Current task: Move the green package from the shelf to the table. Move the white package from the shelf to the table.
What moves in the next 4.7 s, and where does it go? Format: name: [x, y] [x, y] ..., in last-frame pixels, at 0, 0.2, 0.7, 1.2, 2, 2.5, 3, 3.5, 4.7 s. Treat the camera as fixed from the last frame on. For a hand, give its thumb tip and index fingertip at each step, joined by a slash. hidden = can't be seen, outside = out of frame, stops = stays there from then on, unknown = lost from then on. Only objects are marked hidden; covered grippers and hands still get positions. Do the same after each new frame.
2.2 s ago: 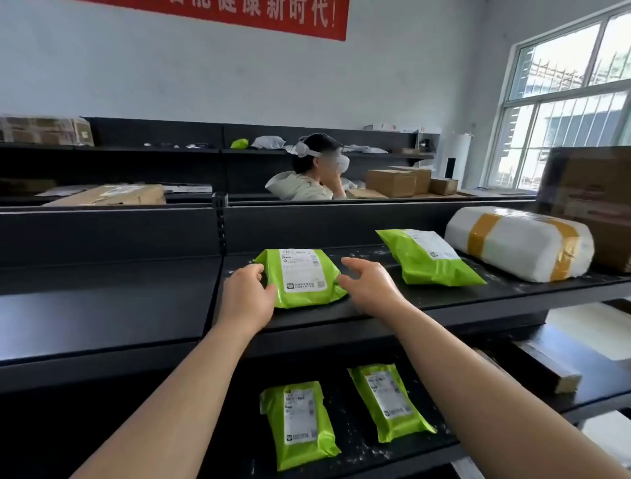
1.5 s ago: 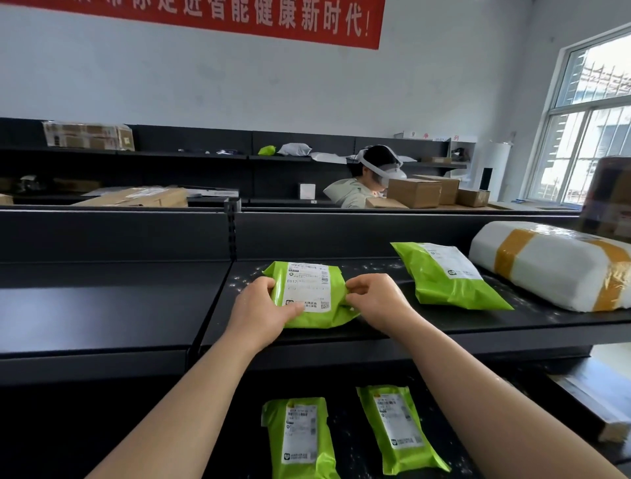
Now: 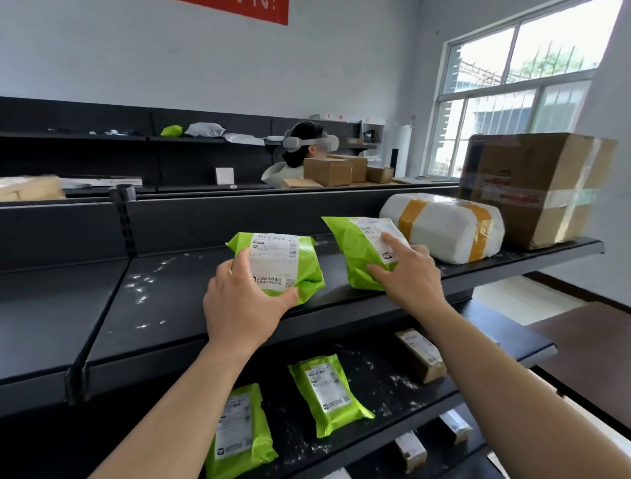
green package with white label: [277, 266] [306, 273] [484, 341] outside outside outside [628, 364] [621, 378] [615, 379]
green package with white label: [370, 251] [418, 272] outside outside outside outside outside outside outside
left hand: [298, 288]/[246, 246] [328, 303]/[273, 251] [524, 387]/[446, 307] outside outside outside/[620, 323] outside/[604, 342] outside/[598, 357] [630, 295]/outside
right hand: [369, 261]/[386, 229] [418, 286]/[441, 248] outside outside outside outside outside outside outside

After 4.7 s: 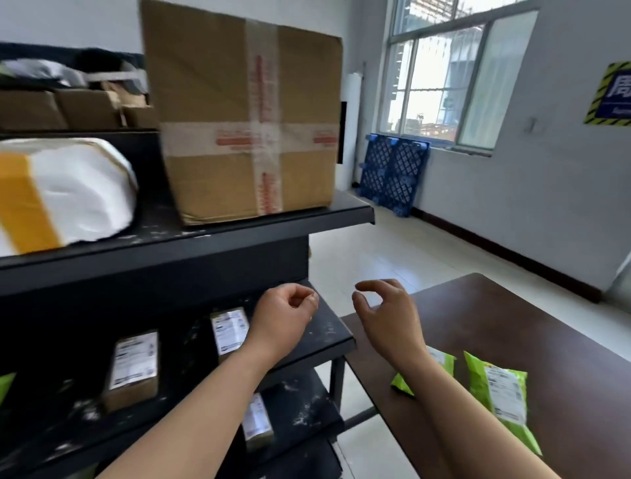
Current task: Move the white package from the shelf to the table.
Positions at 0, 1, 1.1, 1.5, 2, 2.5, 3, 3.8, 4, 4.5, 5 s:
white package with yellow tape: [54, 195] [46, 195] [48, 195] [53, 196] [43, 208] [122, 260] [367, 312] outside outside outside [625, 475]
left hand: [315, 292]/[318, 296] outside outside outside outside outside [317, 365]/[272, 314] outside/[597, 355] outside/[628, 382] outside/[623, 414] [612, 463]/[586, 429]
right hand: [356, 290]/[354, 284] [54, 196]/[78, 145] [46, 197]/[72, 137] [45, 210]/[79, 144] [13, 235]/[53, 141] [59, 377]/[118, 203] [423, 472]/[491, 322] outside outside outside outside

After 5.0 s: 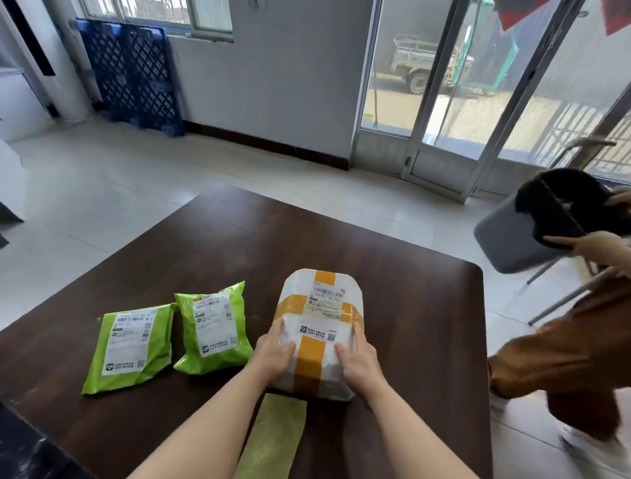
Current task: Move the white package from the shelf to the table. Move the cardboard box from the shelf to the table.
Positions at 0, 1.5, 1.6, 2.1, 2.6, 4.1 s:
white package with yellow tape: [317, 331] hidden hidden hidden hidden [300, 323]

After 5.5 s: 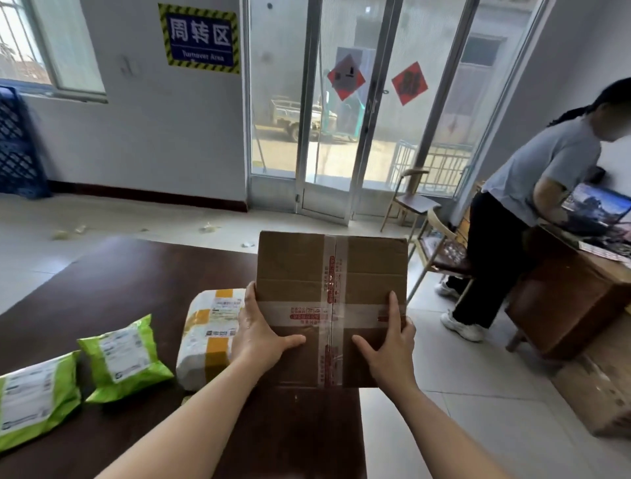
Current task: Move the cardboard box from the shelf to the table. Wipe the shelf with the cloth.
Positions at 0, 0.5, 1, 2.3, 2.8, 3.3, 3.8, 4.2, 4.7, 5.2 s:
large taped cardboard box: [331, 309] [326, 337] [320, 345] [312, 354] [312, 354] [312, 354] hidden hidden hidden hidden
yellow-green cloth: hidden [194, 429] [194, 429] [194, 429] [194, 438] [125, 443] outside hidden hidden hidden
left hand: [305, 334]/[251, 280] [296, 370]/[251, 320] [286, 372]/[244, 356] [134, 476]/[143, 473] [174, 456]/[167, 463] [94, 455]/[82, 454] outside unknown
right hand: [353, 335]/[394, 290] [342, 374]/[391, 334] [338, 393]/[387, 369] [223, 451]/[223, 444] [203, 436]/[220, 429] [143, 421]/[142, 428] outside unknown

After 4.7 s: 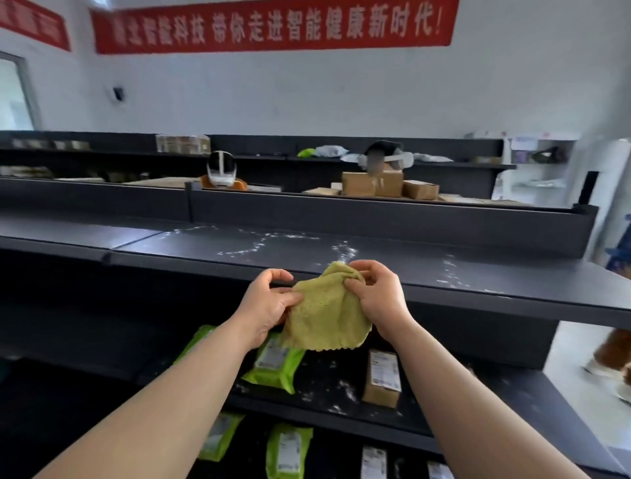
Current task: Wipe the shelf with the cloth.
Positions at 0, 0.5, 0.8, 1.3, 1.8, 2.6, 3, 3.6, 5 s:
yellow-green cloth: [326, 310] [253, 262] [236, 267] [224, 255] [149, 250] [153, 245] [160, 245] [208, 237] [214, 245]
left hand: [303, 296]/[296, 281] [233, 249]/[237, 241] [225, 255]/[228, 248] [137, 250]/[144, 247] [104, 243]/[111, 250] [108, 237]/[116, 240] [119, 235]/[128, 237] [147, 231]/[156, 230] [162, 233]/[172, 235]
right hand: [346, 279]/[348, 268] [276, 236]/[269, 236] [239, 252]/[253, 264] [225, 260]/[218, 256] [139, 243]/[144, 255] [146, 238]/[142, 238] [146, 239]/[146, 235] [191, 230]/[204, 233] [198, 238]/[211, 235]

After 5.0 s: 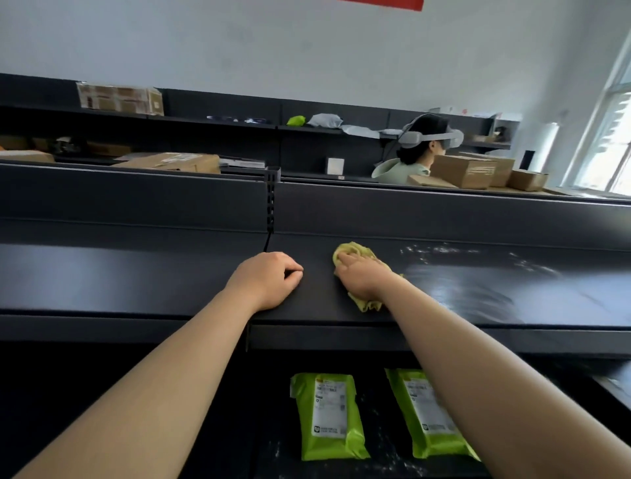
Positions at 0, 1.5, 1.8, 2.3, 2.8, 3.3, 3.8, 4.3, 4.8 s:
yellow-green cloth: [359, 275] [406, 254] [462, 255] [457, 279] [496, 298] [584, 311] [566, 296] [493, 269] [524, 264]
left hand: [300, 268]/[304, 267] [385, 257]/[375, 258] [380, 261]/[374, 262] [392, 262]/[396, 262] [429, 278]/[421, 274] [434, 281]/[429, 275] [476, 282]/[468, 281] [486, 280]/[476, 272] [501, 283]/[500, 284]
right hand: [339, 267]/[339, 257] [396, 247]/[385, 239] [448, 249]/[445, 252] [439, 270]/[432, 266] [481, 289]/[471, 289] [573, 295]/[562, 298] [549, 288]/[531, 277] [483, 265]/[464, 256] [505, 258]/[494, 254]

